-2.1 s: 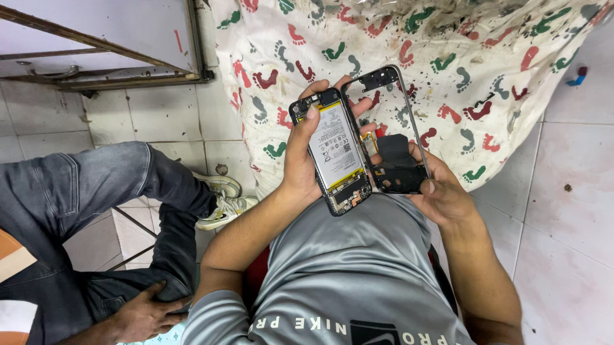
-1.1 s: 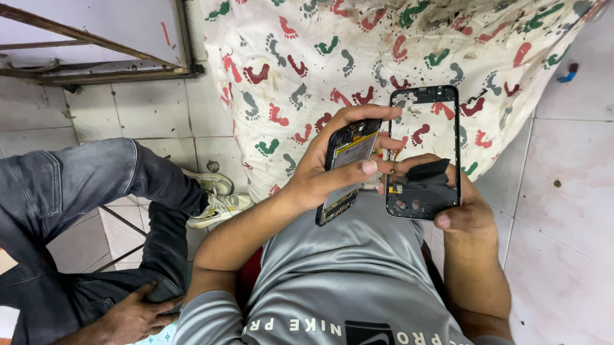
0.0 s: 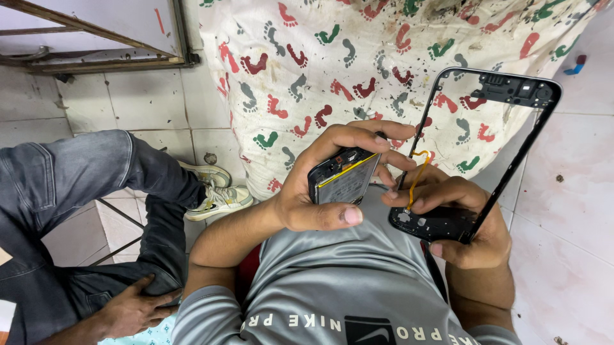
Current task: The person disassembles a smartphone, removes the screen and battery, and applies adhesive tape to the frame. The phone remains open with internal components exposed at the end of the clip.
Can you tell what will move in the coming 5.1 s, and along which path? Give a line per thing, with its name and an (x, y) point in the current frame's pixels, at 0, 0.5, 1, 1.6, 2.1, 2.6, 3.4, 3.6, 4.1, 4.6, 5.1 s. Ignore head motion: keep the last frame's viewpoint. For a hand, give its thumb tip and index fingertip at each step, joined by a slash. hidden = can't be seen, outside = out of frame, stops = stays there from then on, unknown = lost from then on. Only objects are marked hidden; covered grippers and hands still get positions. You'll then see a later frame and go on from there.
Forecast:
open smartphone body: (345, 177) (343, 178) (324, 142) (320, 137) (446, 142) (432, 144) (435, 144) (434, 146) (421, 150) (407, 140) (409, 142)
black phone housing frame: (472, 156) (482, 159) (436, 94) (464, 75) stops
white phone battery with yellow edges: (347, 183) (347, 183) (326, 140) (315, 138) (430, 161) (421, 164) (421, 166) (420, 168) (407, 172) (396, 160) (397, 162)
left hand: (353, 213)/(375, 149) (347, 209)/(372, 147) (296, 111)/(323, 63) (236, 122)/(284, 69) (360, 101)/(470, 136) (365, 145)/(456, 140) (380, 166)/(449, 149) (383, 175)/(448, 152) (359, 159)/(433, 155) (361, 149)/(401, 155) (365, 149)/(408, 156)
right hand: (439, 252)/(423, 214) (441, 254)/(420, 217) (442, 129)/(438, 92) (362, 199)/(367, 148) (502, 119)/(539, 52) (478, 132)/(549, 129) (473, 136)/(515, 139) (465, 138)/(504, 135) (455, 147)/(507, 156) (448, 141)/(476, 146) (444, 134)/(474, 122)

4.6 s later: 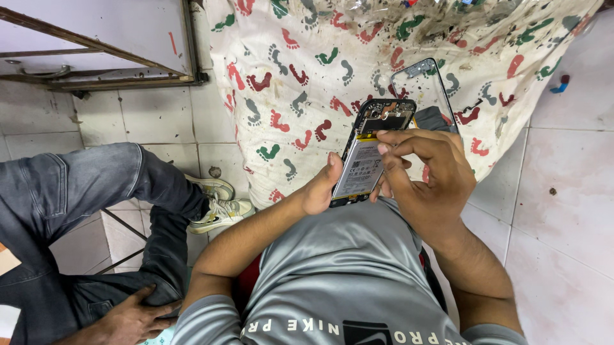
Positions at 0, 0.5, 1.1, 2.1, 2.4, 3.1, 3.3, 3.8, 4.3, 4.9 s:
open smartphone body: (370, 152) (371, 153) (369, 154) (302, 127) (287, 119) (289, 106) (272, 105) (287, 141) (289, 140) (292, 144)
white phone battery with yellow edges: (362, 168) (362, 169) (361, 169) (308, 141) (293, 131) (297, 120) (282, 119) (300, 154) (300, 151) (303, 156)
thin metal pry tool: hidden hidden hidden hidden hidden hidden (346, 110) (343, 136) (334, 138) (340, 142)
left hand: (332, 158)/(368, 165) (334, 158)/(373, 166) (344, 151)/(379, 151) (260, 108)/(330, 106) (244, 99)/(311, 98) (232, 95)/(311, 74) (214, 103)/(290, 75) (228, 152)/(309, 112) (234, 156)/(312, 117) (242, 159)/(320, 121)
right hand: (383, 150)/(398, 153) (382, 145)/(398, 137) (381, 145)/(384, 141) (396, 125)/(398, 116) (391, 108)/(389, 101) unknown

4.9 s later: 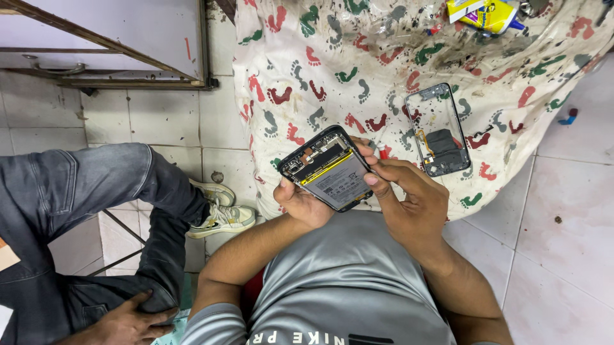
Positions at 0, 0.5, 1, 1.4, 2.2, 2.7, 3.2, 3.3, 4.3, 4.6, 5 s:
open smartphone body: (328, 169) (330, 170) (332, 169) (334, 170) (336, 171) (339, 179) (350, 186) (350, 181) (354, 187) stops
white phone battery with yellow edges: (339, 181) (340, 182) (342, 182) (344, 184) (345, 184) (348, 191) (356, 199) stops
left hand: (281, 182)/(354, 147) (283, 186)/(357, 148) (284, 184)/(360, 150) (286, 183)/(363, 153) (287, 182)/(362, 151) (297, 198)/(364, 154) (312, 192)/(373, 154) (305, 173)/(374, 138) (323, 176)/(383, 161) (322, 176)/(380, 161) (320, 176)/(378, 160)
right hand: (369, 176)/(373, 164) (372, 178)/(374, 165) (376, 178)/(376, 166) (378, 180)/(378, 169) (378, 181)/(379, 168) (371, 177)/(386, 180) (379, 185)/(388, 164) (376, 180)/(386, 156) (380, 183)/(383, 172) (380, 183)/(381, 172) (375, 183)/(385, 167)

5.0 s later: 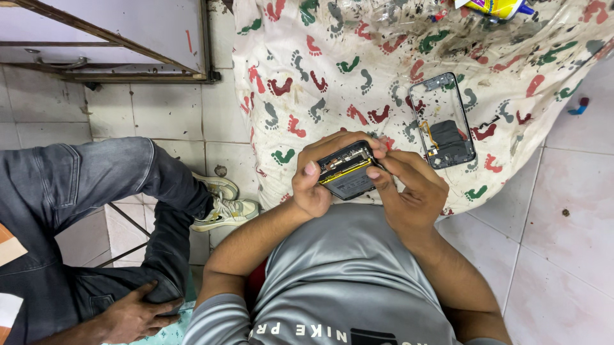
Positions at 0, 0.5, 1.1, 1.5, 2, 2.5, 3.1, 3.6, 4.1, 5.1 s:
open smartphone body: (347, 171) (342, 165) (341, 159) (341, 160) (341, 160) (336, 157) (333, 159) (336, 162) (337, 160) (346, 165)
white phone battery with yellow edges: (351, 182) (349, 175) (348, 173) (348, 173) (347, 172) (343, 170) (340, 171) (342, 176) (342, 173) (353, 177)
thin metal pry tool: hidden (375, 160) (376, 159) (376, 159) (375, 159) (374, 163) (374, 168) (374, 174) (373, 171) (380, 170)
left hand: (312, 161)/(373, 146) (296, 153)/(358, 133) (293, 133)/(359, 121) (294, 130)/(360, 123) (297, 133)/(361, 125) (285, 132)/(351, 118) (280, 130)/(349, 125) (282, 131)/(353, 133) (287, 125)/(356, 130) (299, 145)/(361, 134)
right hand: (371, 170)/(381, 154) (372, 167)/(381, 166) (374, 168)/(382, 166) (374, 169)/(383, 165) (373, 169)/(382, 167) (374, 172)/(381, 171) (374, 177)/(386, 174) (375, 184)/(371, 173) (375, 181)/(374, 175) (381, 176)/(388, 169)

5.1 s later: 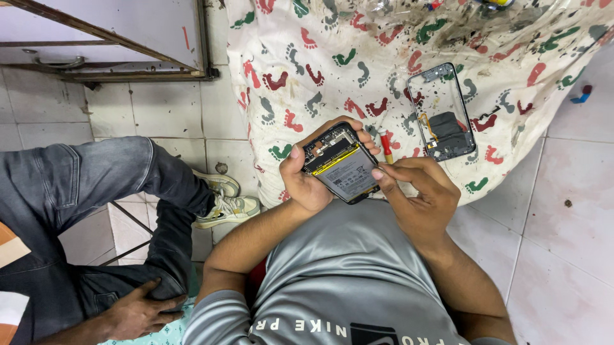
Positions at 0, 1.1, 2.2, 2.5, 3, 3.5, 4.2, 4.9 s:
open smartphone body: (342, 163) (335, 173) (329, 197) (315, 190) (313, 153) (255, 127) (280, 133) (321, 161)
white phone battery with yellow edges: (349, 174) (339, 186) (344, 208) (333, 214) (346, 198) (349, 158) hidden hidden
thin metal pry tool: (378, 167) hidden hidden hidden (390, 197) hidden hidden hidden
left hand: (294, 144)/(357, 130) (296, 148)/(360, 145) (301, 218)/(363, 178) (280, 211)/(342, 161) (257, 156)/(313, 117) (172, 121)/(231, 82) (211, 97)/(277, 81) (291, 106)/(344, 110)
right hand: (379, 173)/(386, 165) (367, 191)/(378, 182) (371, 205)/(385, 199) (362, 216)/(371, 216) (385, 197)/(401, 192) (369, 151)/(373, 142) (343, 139)/(339, 123) (337, 148)/(331, 133)

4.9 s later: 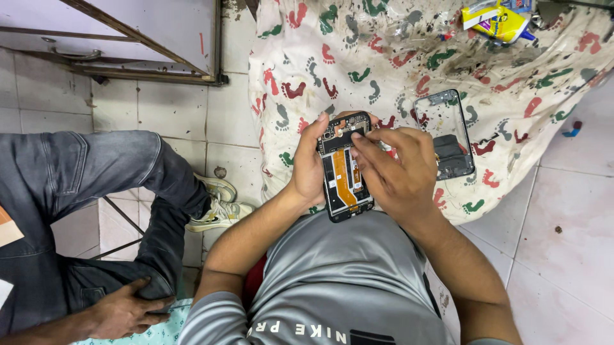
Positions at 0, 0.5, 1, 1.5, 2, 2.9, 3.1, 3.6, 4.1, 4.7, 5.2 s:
open smartphone body: (343, 167) (345, 160) (346, 166) (347, 169) (333, 148) (340, 160) (354, 172) (357, 169) (360, 172) (334, 153) (331, 150)
left hand: (322, 114)/(369, 121) (321, 110)/(368, 115) (335, 127)/(375, 124) (326, 117)/(373, 123) (301, 98)/(353, 99) (306, 117)/(361, 113) (329, 139)/(379, 134) (338, 143)/(379, 128) (347, 148)/(383, 135) (298, 102)/(358, 104) (286, 103)/(348, 95)
right hand: (361, 156)/(359, 141) (361, 147)/(361, 139) (361, 156)/(367, 146) (363, 158)/(364, 150) (368, 172)/(365, 169) (365, 191)/(386, 174) (358, 172)/(397, 134) (354, 168)/(379, 121) (356, 166)/(373, 131) (363, 192)/(357, 181) (337, 219)/(364, 174)

